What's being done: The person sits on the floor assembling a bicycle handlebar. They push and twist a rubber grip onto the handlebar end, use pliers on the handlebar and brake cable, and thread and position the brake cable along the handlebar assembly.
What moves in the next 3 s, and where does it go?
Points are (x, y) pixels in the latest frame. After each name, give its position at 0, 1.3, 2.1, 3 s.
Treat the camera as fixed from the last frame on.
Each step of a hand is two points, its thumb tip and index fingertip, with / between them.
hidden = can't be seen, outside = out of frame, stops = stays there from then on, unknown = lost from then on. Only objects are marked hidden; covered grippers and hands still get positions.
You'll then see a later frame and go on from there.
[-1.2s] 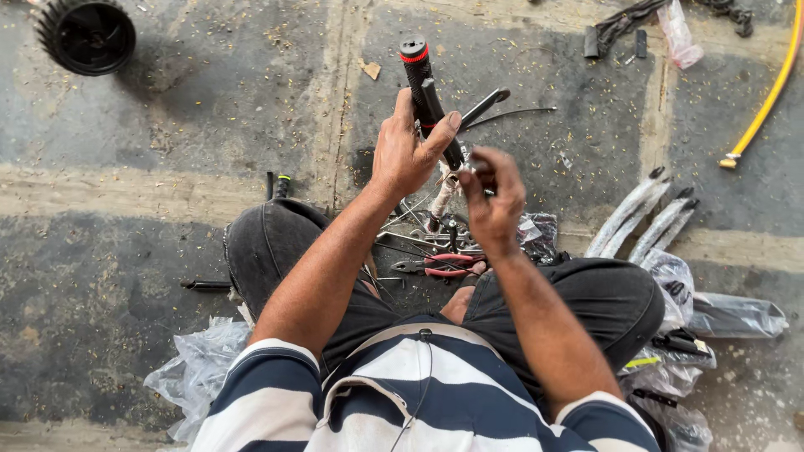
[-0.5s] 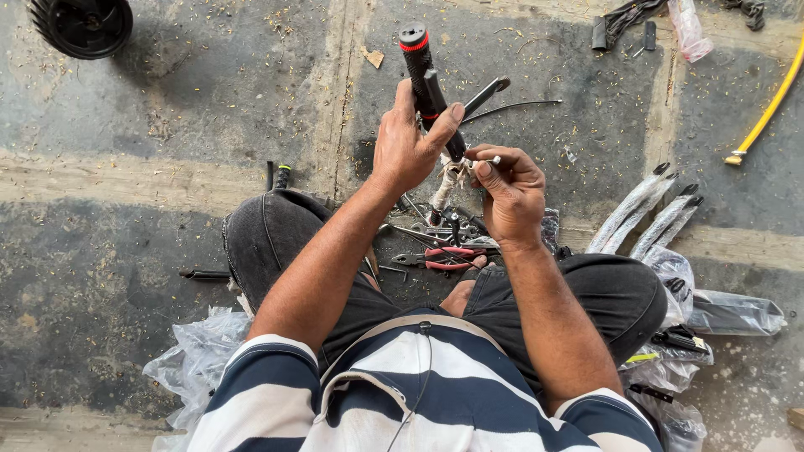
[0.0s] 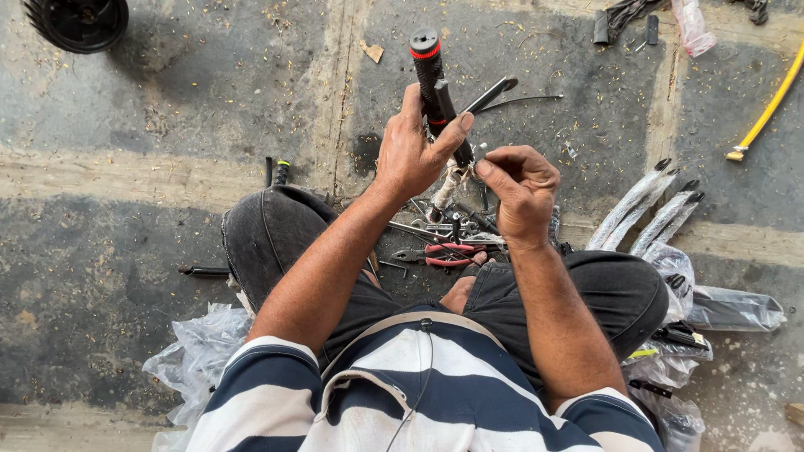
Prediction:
bicycle handlebar with black and red grip: (436, 105) (425, 112) (411, 113) (386, 124)
left hand: (469, 118)/(435, 100) (453, 126)/(427, 108) (436, 120)/(417, 105) (403, 141)/(391, 111)
right hand: (482, 164)/(489, 158) (441, 179)/(460, 154) (429, 168)/(448, 148) (432, 197)/(428, 188)

